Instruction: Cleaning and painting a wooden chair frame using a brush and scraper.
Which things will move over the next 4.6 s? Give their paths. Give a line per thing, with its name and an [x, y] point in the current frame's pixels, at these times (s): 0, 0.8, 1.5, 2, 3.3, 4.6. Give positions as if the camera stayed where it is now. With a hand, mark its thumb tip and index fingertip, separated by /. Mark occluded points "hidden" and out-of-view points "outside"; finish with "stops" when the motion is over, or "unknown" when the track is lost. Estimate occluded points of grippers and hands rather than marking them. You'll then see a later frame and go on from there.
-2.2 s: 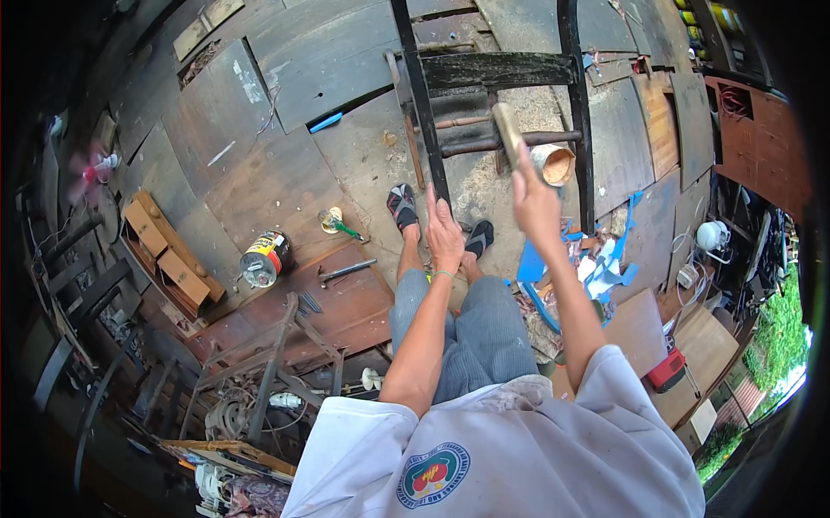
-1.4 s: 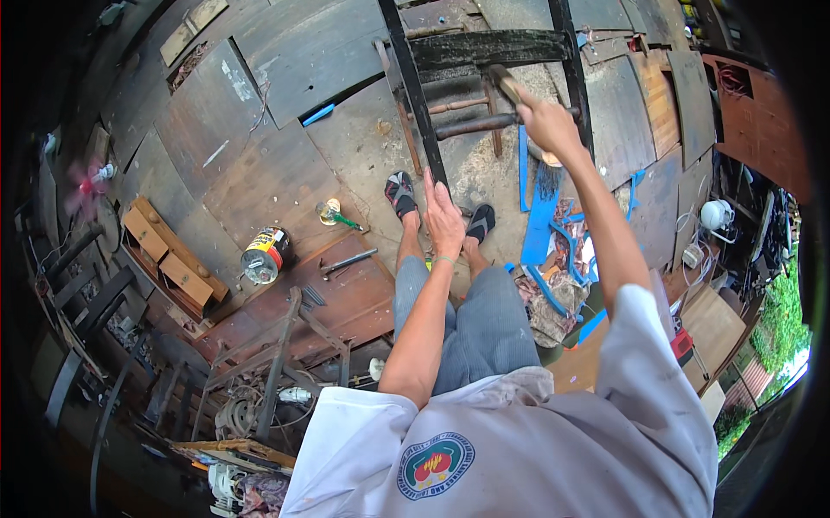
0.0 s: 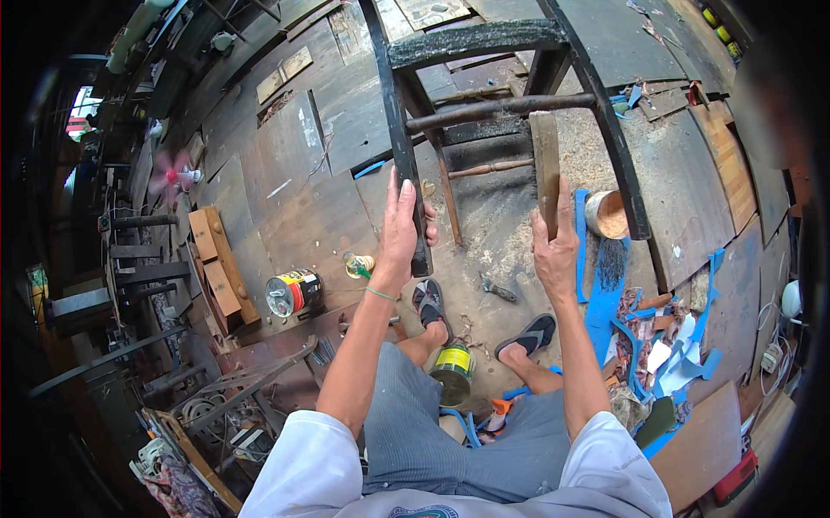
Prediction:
wooden-handled wire brush: [545, 149] [585, 25] [529, 88] [549, 112] [599, 48] [424, 55]
left hand: [410, 185]/[401, 171] [439, 186]/[409, 144] [455, 179]/[423, 137] [459, 181]/[427, 136] [450, 186]/[417, 142] [437, 165]/[416, 126]
right hand: [538, 217]/[563, 179] [561, 75]/[597, 54] [535, 132]/[548, 100] [537, 149]/[557, 138] [598, 74]/[614, 50] [447, 108]/[448, 72]

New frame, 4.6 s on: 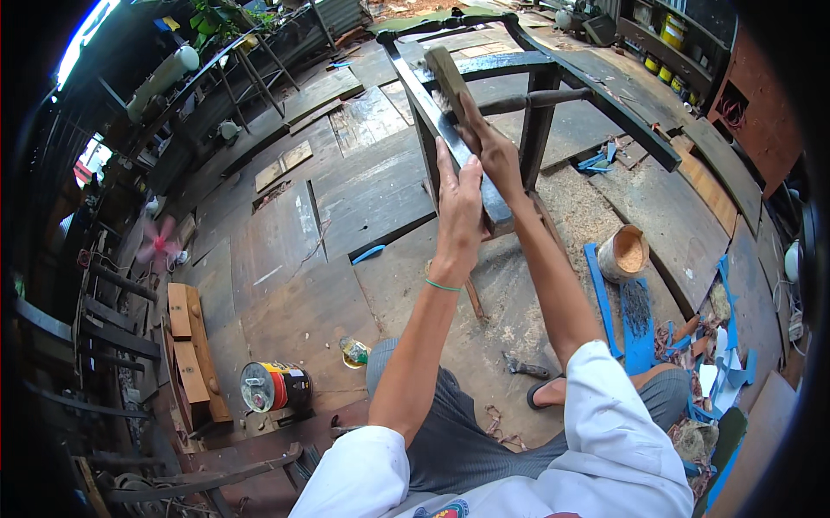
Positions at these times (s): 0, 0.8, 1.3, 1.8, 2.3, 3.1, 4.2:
wooden-handled wire brush: [447, 80] [444, 89] [550, 44] [590, 81] [549, 96] [556, 69] [543, 58]
left hand: [475, 162]/[443, 143] [470, 163]/[442, 142] [472, 164]/[448, 147] [515, 167]/[476, 155] [515, 172]/[476, 158] [519, 186]/[479, 169] [511, 188]/[467, 166]
right hand: [468, 135]/[469, 97] [467, 149]/[467, 111] [539, 84]/[556, 64] [575, 120]/[600, 100] [560, 146]/[571, 114] [580, 80]/[570, 65] [569, 89]/[563, 66]

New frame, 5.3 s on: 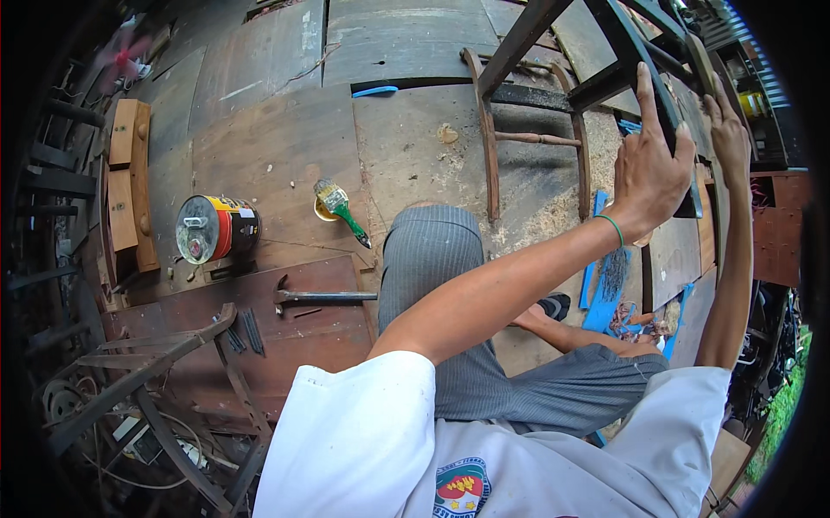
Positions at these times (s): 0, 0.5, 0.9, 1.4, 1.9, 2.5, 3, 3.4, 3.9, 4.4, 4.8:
wooden-handled wire brush: [702, 65] [720, 94] [707, 82] [701, 51] [713, 47] [703, 59] [710, 53] [700, 46] [702, 27] [712, 39] [716, 42]
left hand: [683, 136]/[628, 69] [679, 123]/[633, 67] [681, 126]/[635, 71] [670, 128]/[629, 70] [654, 117]/[606, 64] [670, 138]/[634, 80] [669, 123]/[625, 68] [662, 121]/[624, 64] [650, 118]/[607, 64] [657, 123]/[614, 67] [661, 126]/[619, 69]
right hand: [711, 97]/[712, 76] [713, 117]/[727, 103] [699, 117]/[713, 98] [706, 80]/[708, 61] [718, 86]/[720, 65] [707, 87]/[712, 72] [712, 78]/[716, 63] [700, 72]/[706, 54] [712, 59]/[710, 43] [733, 70]/[738, 67] [714, 42]/[748, 79]

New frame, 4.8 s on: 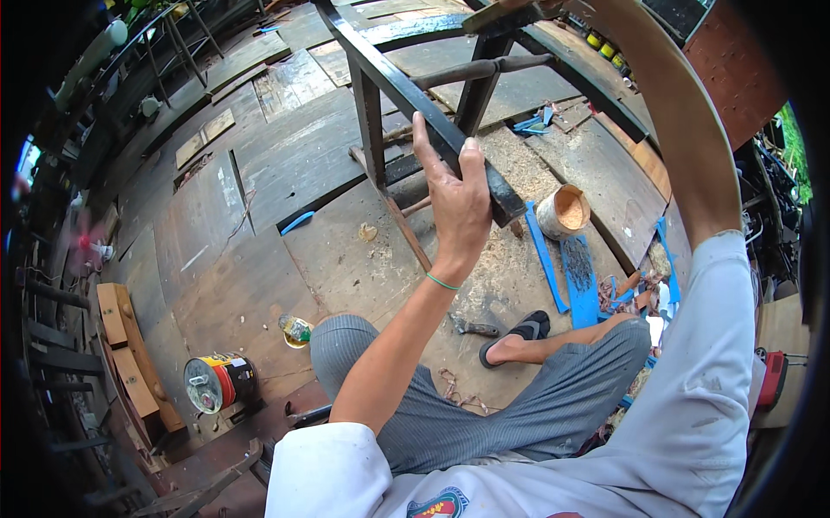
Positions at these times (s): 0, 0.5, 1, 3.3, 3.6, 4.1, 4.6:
wooden-handled wire brush: [499, 14] [483, 46] [493, 51] [540, 44] [530, 31] [478, 48] [525, 54]
right hand: [494, 18]/[549, 17] [508, 47]/[503, 38] [506, 91]/[507, 61] [564, 39]/[548, 27] [557, 42]/[544, 27] [517, 64]/[503, 41] [554, 87]/[554, 46]

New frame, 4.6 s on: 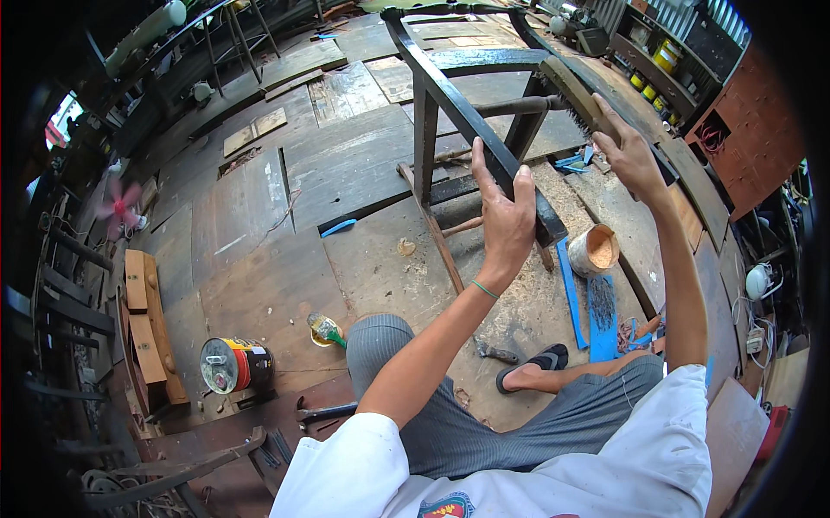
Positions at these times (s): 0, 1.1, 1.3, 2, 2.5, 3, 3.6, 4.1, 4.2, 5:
wooden-handled wire brush: [572, 93] [560, 91] [546, 99] [552, 141] [558, 105] [517, 136] [473, 97] [469, 92] [500, 97] [518, 255]
left hand: [524, 171]/[479, 144] [514, 164]/[477, 139] [509, 165]/[472, 141] [501, 164]/[462, 140] [503, 165]/[464, 139] [488, 163]/[454, 135] [468, 151]/[440, 127] [477, 152]/[444, 131] [477, 153]/[446, 131] [467, 168]/[443, 144]
right hand: [595, 127]/[598, 88] [548, 129]/[570, 103] [535, 142]/[554, 114] [524, 175]/[556, 155] [545, 136]/[575, 119] [501, 186]/[527, 153] [489, 139]/[506, 105] [494, 137]/[508, 102] [501, 135]/[513, 100] [503, 276]/[517, 255]

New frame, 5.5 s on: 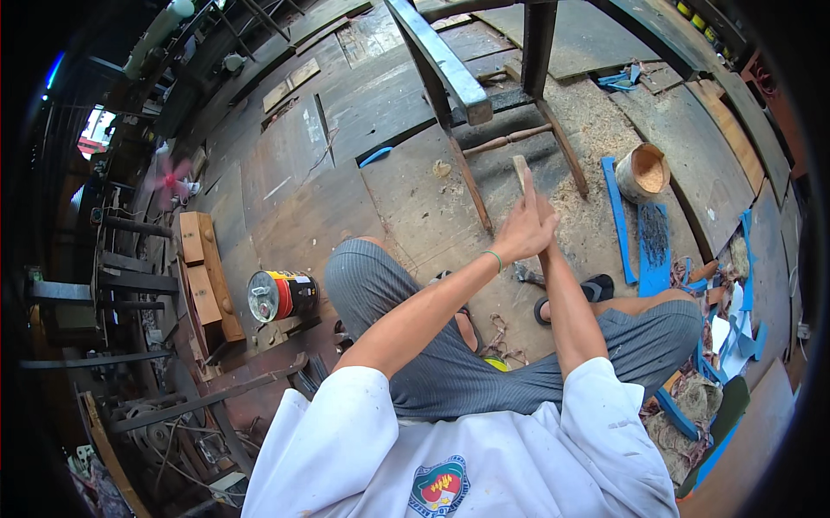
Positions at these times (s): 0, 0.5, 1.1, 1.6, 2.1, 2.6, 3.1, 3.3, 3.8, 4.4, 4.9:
wooden-handled wire brush: [523, 174] [548, 209] [530, 209] [524, 214] stops
green-handled paintbrush: [349, 248] [349, 248] [349, 248] [349, 248] [359, 229] [450, 158] [489, 163] [446, 190] [333, 246] [344, 249] [399, 181]
small white cup of yellow varnish: [353, 252] [353, 252] [353, 252] [353, 252] [353, 252] [353, 252] [353, 252] [353, 252] [353, 252] [391, 252] [400, 209]
left hand: [554, 210]/[536, 184] [523, 167]/[506, 143] [633, 237]/[638, 213] [630, 246]/[628, 214] [568, 271]/[568, 248] [560, 283]/[566, 260] [576, 319]/[578, 297] [584, 310]/[590, 286] [317, 285]/[316, 276] [402, 256]/[384, 246] [411, 219]/[396, 208]
right hand: [514, 199]/[532, 171] [555, 252]/[561, 218] [540, 231]/[541, 206] [570, 205]/[564, 190] [399, 243]/[397, 237] [484, 162]/[482, 166] [522, 164]/[522, 170] [489, 172]/[492, 179] [374, 221]/[379, 223] [376, 237]/[383, 234] [445, 169]/[447, 177]

